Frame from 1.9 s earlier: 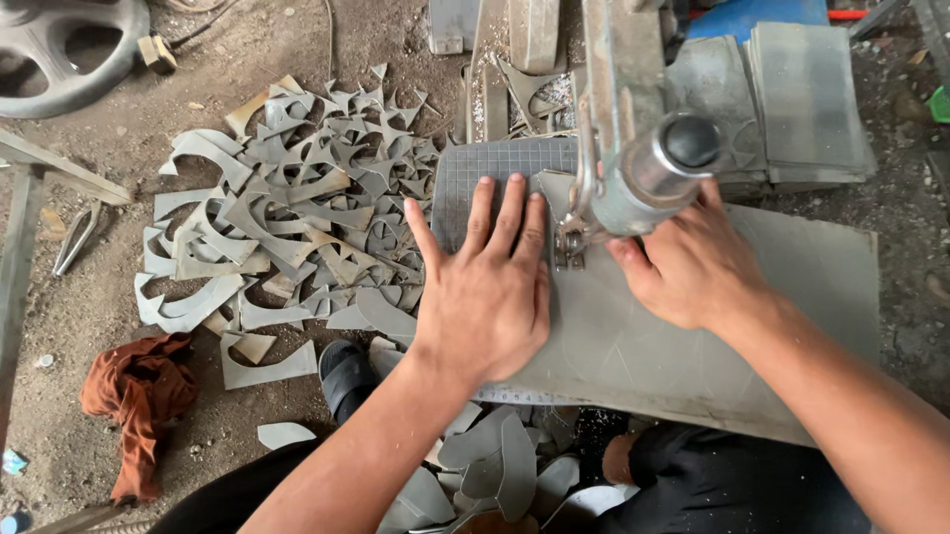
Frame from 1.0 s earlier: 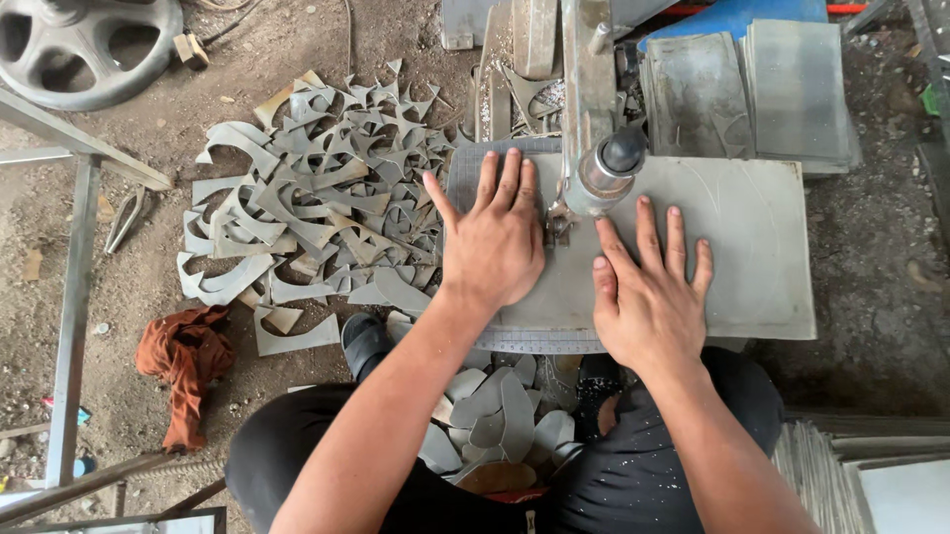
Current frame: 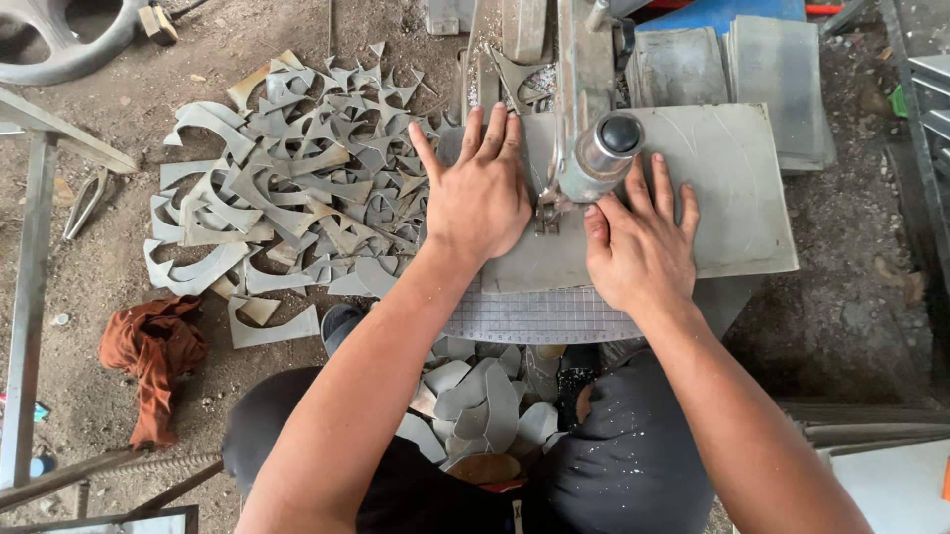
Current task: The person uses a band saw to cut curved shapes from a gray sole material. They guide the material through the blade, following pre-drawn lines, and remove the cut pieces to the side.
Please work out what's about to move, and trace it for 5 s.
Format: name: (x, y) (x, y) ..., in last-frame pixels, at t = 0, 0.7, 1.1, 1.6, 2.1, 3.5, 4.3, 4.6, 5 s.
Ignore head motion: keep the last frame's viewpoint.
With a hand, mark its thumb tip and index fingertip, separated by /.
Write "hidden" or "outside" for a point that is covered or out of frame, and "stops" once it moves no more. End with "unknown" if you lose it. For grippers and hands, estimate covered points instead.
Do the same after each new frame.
large gray sheet of sole material: (631, 199) (618, 146) (617, 128) (567, 98) (565, 99) (543, 90) (477, 96) (447, 103) (420, 134)
left hand: (511, 175)/(505, 114) (520, 134)/(493, 83) (520, 128)/(489, 77) (527, 114)/(453, 71) (514, 108)/(458, 84) (492, 112)/(429, 72) (519, 214)/(500, 125) (520, 246)/(491, 147) (520, 260)/(458, 175)
right hand: (593, 215)/(596, 202) (589, 188)/(588, 147) (585, 195)/(572, 122) (577, 113)/(612, 51) (615, 116)/(676, 86) (596, 52)/(641, 23) (522, 11)/(536, 23) (488, 4)/(510, 5) (594, 271)/(596, 236)

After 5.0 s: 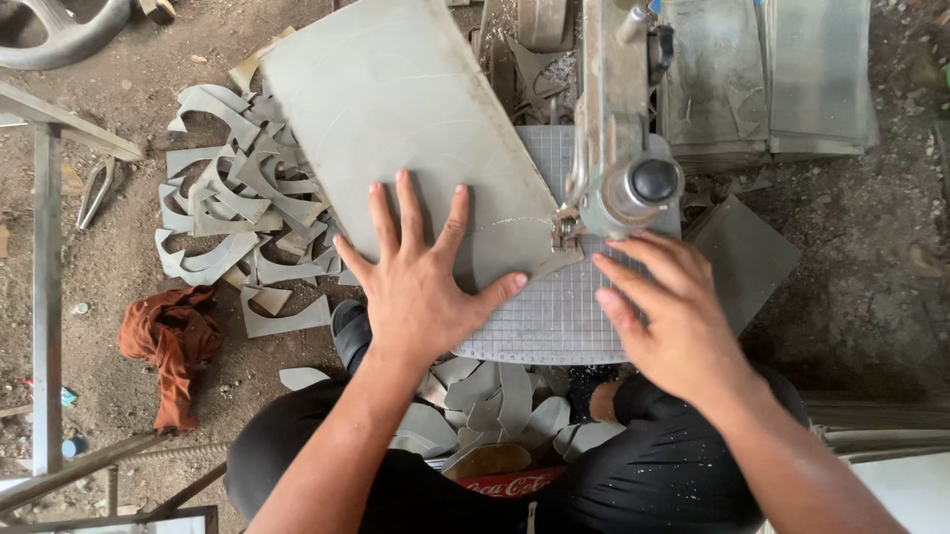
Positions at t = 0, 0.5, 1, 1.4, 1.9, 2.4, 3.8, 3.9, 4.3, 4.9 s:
large gray sheet of sole material: (416, 148) (400, 214) (387, 195) (393, 201) (389, 184) (395, 179) (707, 270) (706, 253) (704, 239) (699, 228)
left hand: (525, 284)/(458, 191) (543, 292)/(494, 232) (541, 270)/(522, 216) (545, 263)/(529, 211) (542, 250)/(528, 199) (482, 239)/(498, 201) (532, 256)/(532, 220) (534, 244)/(529, 212) (544, 237)/(524, 211) (544, 224)/(523, 203)
right hand: (603, 295)/(606, 257) (593, 289)/(593, 241) (589, 268)/(592, 229) (587, 262)/(594, 235) (587, 257)/(592, 230) (492, 418)/(518, 333) (622, 271)/(633, 194) (625, 261)/(633, 181) (614, 259)/(629, 178) (605, 263)/(621, 195)

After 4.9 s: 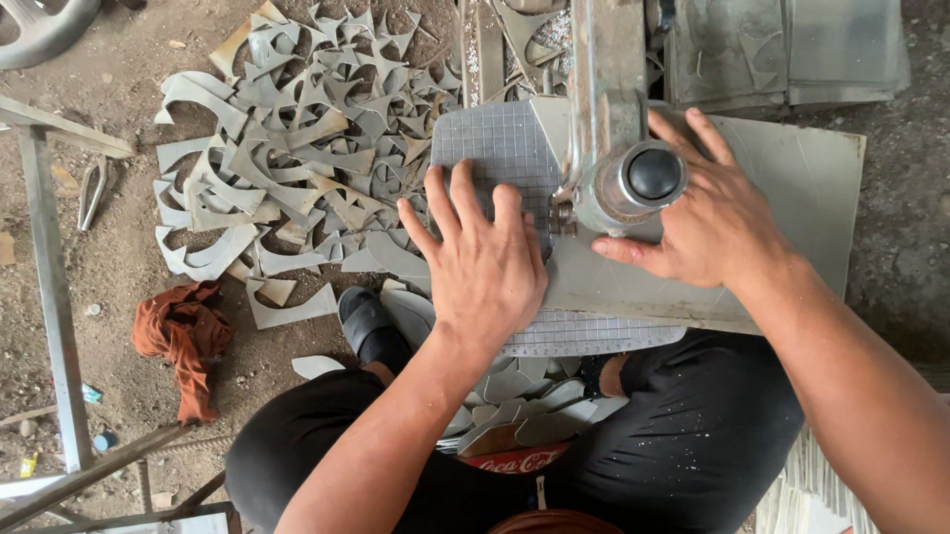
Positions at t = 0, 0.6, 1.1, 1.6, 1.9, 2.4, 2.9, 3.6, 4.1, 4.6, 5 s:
large gray sheet of sole material: (695, 220) (691, 190) (695, 198) (695, 225) (686, 252) (677, 271) (681, 256) (690, 247) (676, 380) (513, 390) (496, 387)
left hand: (528, 224)/(505, 203) (528, 210)/(515, 173) (520, 174)/(516, 145) (523, 146)/(532, 104) (531, 129)/(542, 72) (553, 98)/(562, 47) (552, 73)/(561, 36) (551, 63)/(550, 19) (207, 179)/(269, 182) (429, 432)/(432, 412) (409, 425)/(404, 396)
right hand: (597, 258)/(613, 183) (628, 223)/(623, 112) (631, 199)/(655, 84) (641, 205)/(667, 126) (628, 225)/(684, 136) (581, 254)/(620, 182) (591, 247)/(603, 198) (592, 240)/(635, 142) (608, 305)/(659, 248) (602, 354)/(644, 298) (633, 387)/(614, 345)

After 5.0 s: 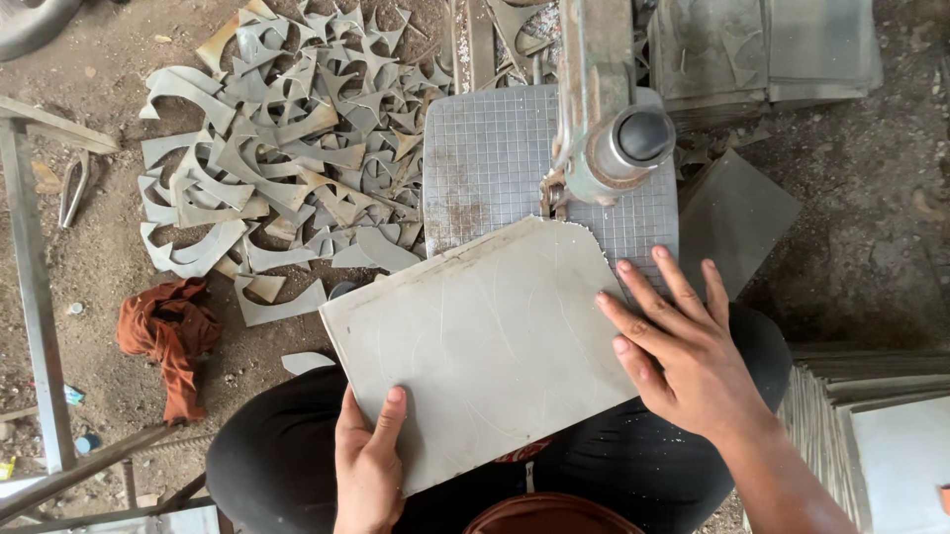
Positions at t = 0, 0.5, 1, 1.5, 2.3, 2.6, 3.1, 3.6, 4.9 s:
large gray sheet of sole material: (482, 349) (477, 339) (475, 330) (469, 321) (470, 303) (468, 293) (465, 282) (462, 260) (466, 167)
left hand: (395, 389)/(390, 364) (394, 382)/(391, 358) (392, 377)/(388, 352) (393, 365)/(383, 342) (391, 346)/(381, 328) (389, 335)/(383, 319) (391, 324)/(384, 309) (382, 294)/(379, 284) (373, 146)/(364, 153)
right hand: (617, 342)/(598, 302) (612, 321)/(599, 287) (608, 310)/(596, 279) (609, 301)/(593, 272) (605, 281)/(592, 256) (604, 273)/(591, 246) (606, 255)/(590, 228) (600, 250)/(588, 226) (581, 211)/(578, 189)

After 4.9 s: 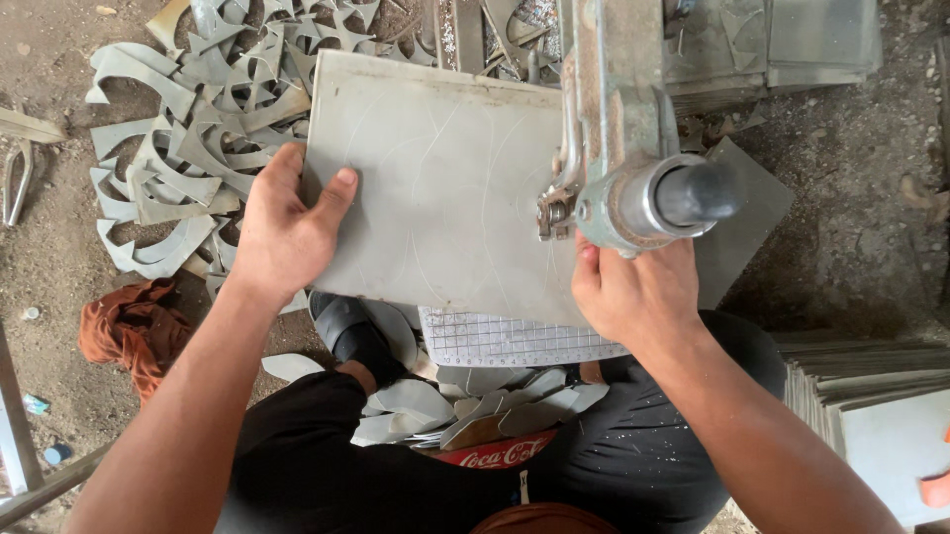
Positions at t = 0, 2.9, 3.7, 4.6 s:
large gray sheet of sole material: (460, 193) (563, 59) (710, 150) (726, 198)
left hand: (353, 171)/(343, 175) (422, 23)/outside (584, 413)/(543, 302) (564, 370)/(522, 265)
right hand: (589, 242)/(586, 217) (569, 180)/(548, 121) (621, 225)/(652, 157) (580, 289)/(606, 243)

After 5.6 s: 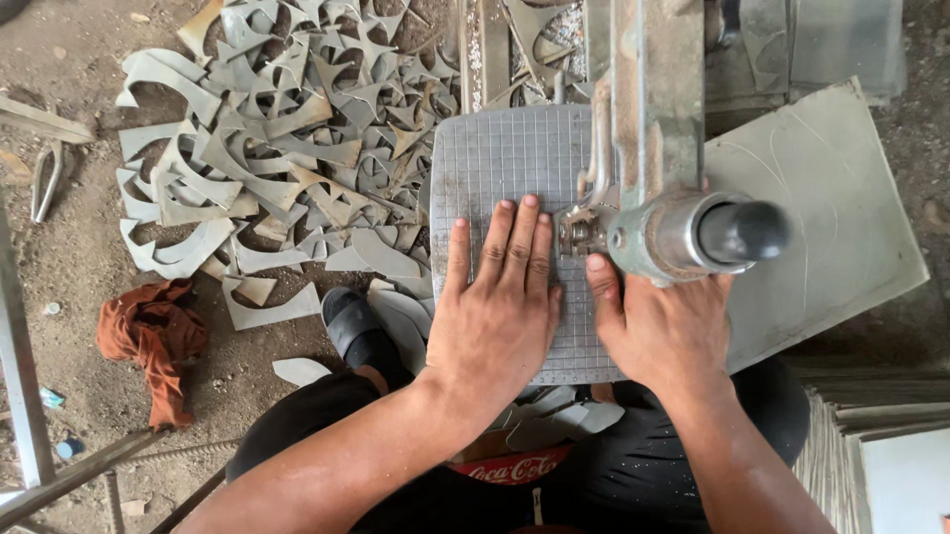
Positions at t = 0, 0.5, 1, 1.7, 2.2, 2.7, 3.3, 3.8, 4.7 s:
large gray sheet of sole material: (757, 245) (772, 186) (584, 140) (474, 262) (471, 237) (466, 218) (460, 191) (445, 194) (424, 258)
left hand: (556, 288)/(538, 215) (540, 251)/(529, 178) (551, 394)/(510, 354) (413, 304)/(375, 294) (411, 267)/(388, 256) (410, 247)/(384, 244) (404, 218)/(381, 221) (393, 228)/(372, 223) (406, 329)/(406, 313)
right hand: (592, 264)/(616, 227) (610, 215)/(619, 177) (637, 387)/(651, 377) (638, 368)/(614, 345) (629, 351)/(606, 330) (630, 327)/(608, 308) (627, 304)/(608, 287) (643, 273)/(622, 261) (639, 215)/(634, 179)

